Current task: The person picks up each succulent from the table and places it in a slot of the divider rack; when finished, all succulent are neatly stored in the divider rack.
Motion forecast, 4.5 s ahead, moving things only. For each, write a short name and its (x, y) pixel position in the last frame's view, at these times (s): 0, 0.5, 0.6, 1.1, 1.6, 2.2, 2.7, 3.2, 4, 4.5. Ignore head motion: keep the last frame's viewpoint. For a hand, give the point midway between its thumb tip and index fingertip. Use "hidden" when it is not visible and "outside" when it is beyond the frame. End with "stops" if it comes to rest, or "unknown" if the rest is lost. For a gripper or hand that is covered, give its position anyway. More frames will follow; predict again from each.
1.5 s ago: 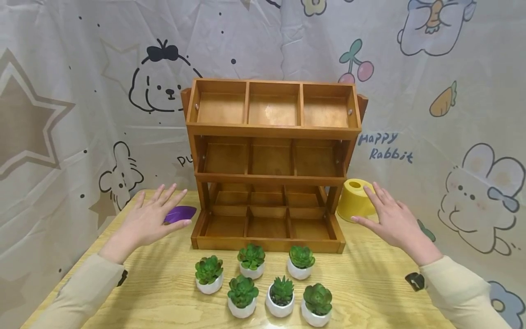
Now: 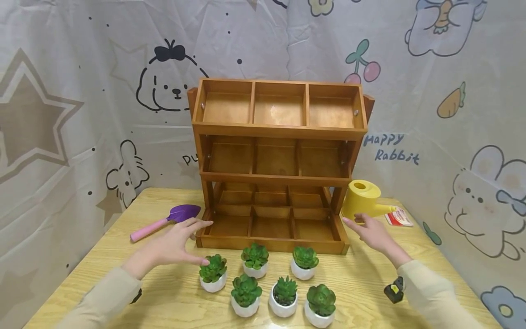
left hand: (212, 239) (217, 258) (217, 260) (218, 266) (218, 268) (217, 269) stops
right hand: (347, 216) (337, 224) (336, 225) (334, 235) stops

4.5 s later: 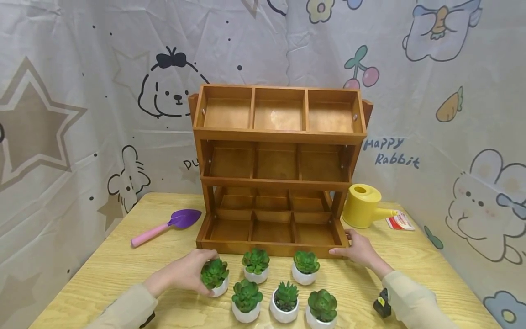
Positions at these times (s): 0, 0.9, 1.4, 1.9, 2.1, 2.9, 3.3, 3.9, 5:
green succulent in white pot: (215, 277) (218, 264) (219, 252) (219, 245) (218, 242) (220, 232) (223, 229) (227, 225) (229, 227)
left hand: (218, 277) (221, 263) (221, 251) (221, 244) (220, 242) (221, 232) (225, 228) (227, 224) (231, 227)

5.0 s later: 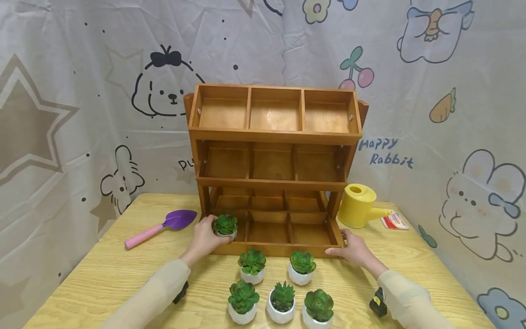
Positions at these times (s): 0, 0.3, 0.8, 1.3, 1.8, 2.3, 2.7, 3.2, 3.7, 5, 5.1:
left hand: (227, 227) (227, 228) (228, 229) (227, 231) (227, 230) (226, 229) (225, 230) (225, 225) (237, 240) (254, 258) (255, 258)

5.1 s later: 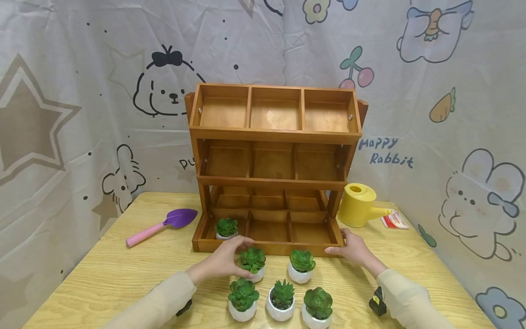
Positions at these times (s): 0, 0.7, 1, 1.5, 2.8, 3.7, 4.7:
green succulent in white pot: (253, 264) (252, 263) (251, 262) (250, 261) (251, 262) (253, 261) (266, 238)
left hand: (255, 256) (256, 257) (256, 256) (256, 257) (253, 262) (257, 261) (268, 238)

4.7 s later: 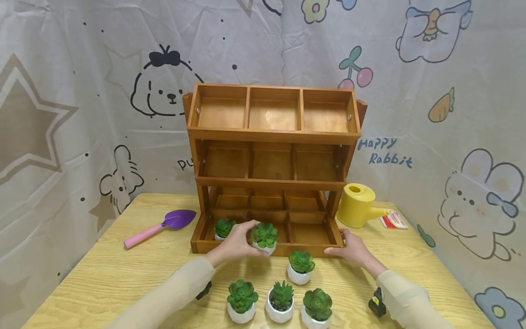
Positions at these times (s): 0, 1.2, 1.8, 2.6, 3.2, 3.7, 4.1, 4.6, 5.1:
green succulent in white pot: (265, 239) (272, 227) (273, 227) (272, 229) (270, 230) stops
left hand: (268, 239) (273, 226) (272, 225) (271, 227) (270, 228) (271, 229) (271, 228) (269, 216) (261, 246)

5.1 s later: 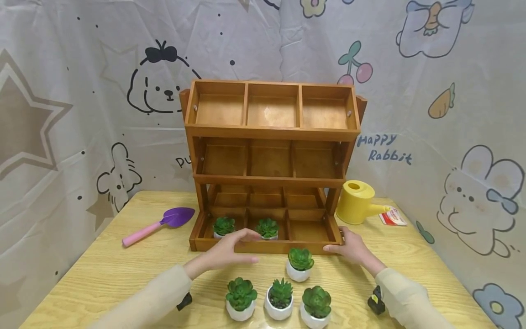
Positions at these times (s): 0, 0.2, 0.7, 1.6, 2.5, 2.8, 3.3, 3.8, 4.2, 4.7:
green succulent in white pot: (241, 298) (241, 298) (241, 298) (241, 298) (241, 298) (242, 297) (242, 295) (242, 289) (242, 288) (246, 279)
left hand: (259, 244) (253, 263) (245, 291) (242, 299) (242, 299) (242, 297) (244, 294) (244, 291) (245, 289) (249, 280)

